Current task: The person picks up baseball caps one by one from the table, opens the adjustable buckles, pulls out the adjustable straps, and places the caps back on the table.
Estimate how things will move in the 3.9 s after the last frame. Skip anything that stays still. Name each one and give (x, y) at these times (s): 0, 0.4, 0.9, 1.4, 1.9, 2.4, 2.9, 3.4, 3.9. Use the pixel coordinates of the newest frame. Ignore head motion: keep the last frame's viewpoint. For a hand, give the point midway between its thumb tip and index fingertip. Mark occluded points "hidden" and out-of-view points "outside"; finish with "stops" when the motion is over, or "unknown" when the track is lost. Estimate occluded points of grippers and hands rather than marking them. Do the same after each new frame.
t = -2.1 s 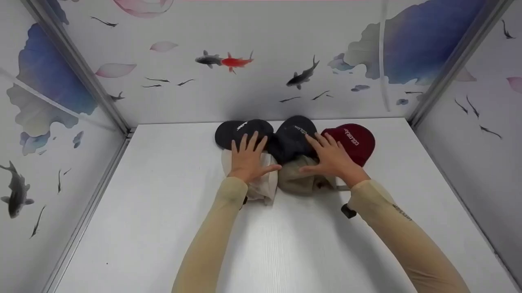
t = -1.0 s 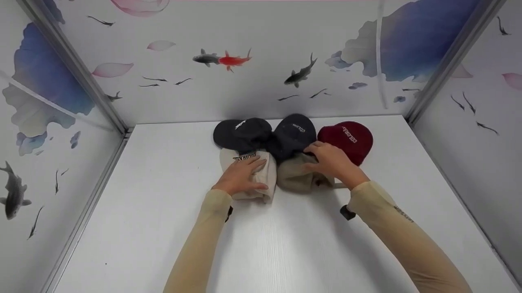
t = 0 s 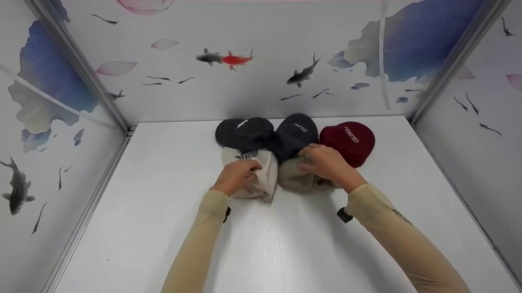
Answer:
left hand: (263, 173) (257, 163) (253, 154) (251, 147) (254, 145) (265, 148) (271, 150) (259, 149) (261, 168)
right hand: (302, 163) (300, 163) (298, 162) (292, 163) (283, 166) (280, 175) (280, 176) (286, 169) (287, 164)

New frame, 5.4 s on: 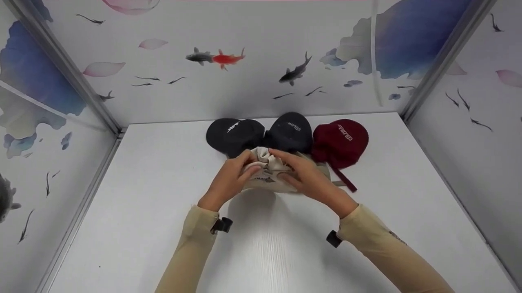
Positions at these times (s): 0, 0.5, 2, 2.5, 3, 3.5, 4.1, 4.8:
left hand: (263, 167) (267, 166) (277, 165) (276, 167) (275, 168) (274, 168) (274, 167) (278, 170)
right hand: (277, 165) (284, 170) (284, 165) stops

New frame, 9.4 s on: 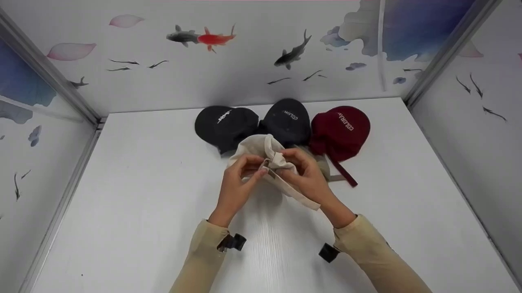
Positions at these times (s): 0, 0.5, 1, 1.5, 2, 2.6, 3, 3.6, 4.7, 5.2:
cream baseball cap: (264, 160) (264, 161) (264, 162) (265, 165) (264, 165) (265, 167) (265, 169) (263, 172) (258, 187) (257, 193)
left hand: (270, 166) (265, 165) (264, 166) (269, 168) (266, 168) (262, 167) (254, 168) (244, 167) (255, 159) (260, 162)
right hand: (282, 164) (280, 166) (280, 168) (281, 168) (280, 168) (278, 169) (284, 169) (289, 174) (289, 177) (288, 183)

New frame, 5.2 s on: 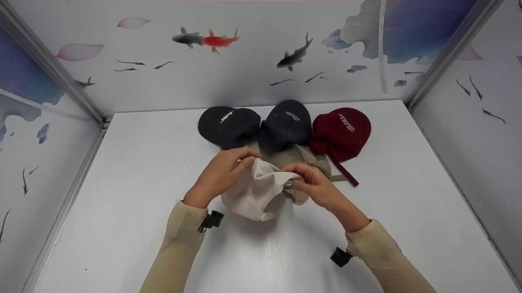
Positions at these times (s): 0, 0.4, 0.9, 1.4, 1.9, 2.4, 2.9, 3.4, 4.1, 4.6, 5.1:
cream baseball cap: (259, 190) (255, 192) (252, 195) (245, 191) (233, 183) (215, 180) (197, 177) (188, 168) (184, 160) (183, 155) (183, 155)
left hand: (261, 159) (259, 162) (255, 168) (247, 165) (227, 159) (206, 160) (190, 165) (186, 161) (188, 155) stops
right hand: (289, 180) (287, 181) (286, 182) (284, 186) (286, 183) (290, 182) (294, 181) (300, 172) (309, 164) stops

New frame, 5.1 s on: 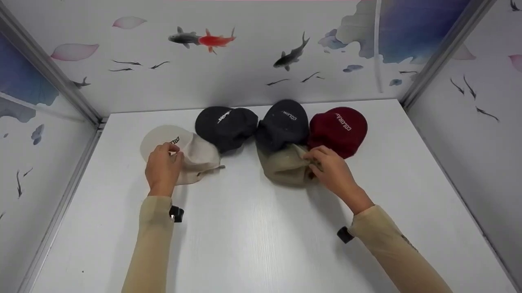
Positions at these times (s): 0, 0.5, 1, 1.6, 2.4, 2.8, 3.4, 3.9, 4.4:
khaki baseball cap: (288, 164) (288, 163) (288, 165) (288, 169) (286, 176) (286, 178) (286, 180) stops
left hand: (185, 153) (190, 148) (207, 148) (231, 154) (260, 174) (271, 184) (283, 189) (285, 190) (282, 193)
right hand: (310, 163) (310, 162) (307, 160) (302, 158) (298, 162) (297, 162) stops

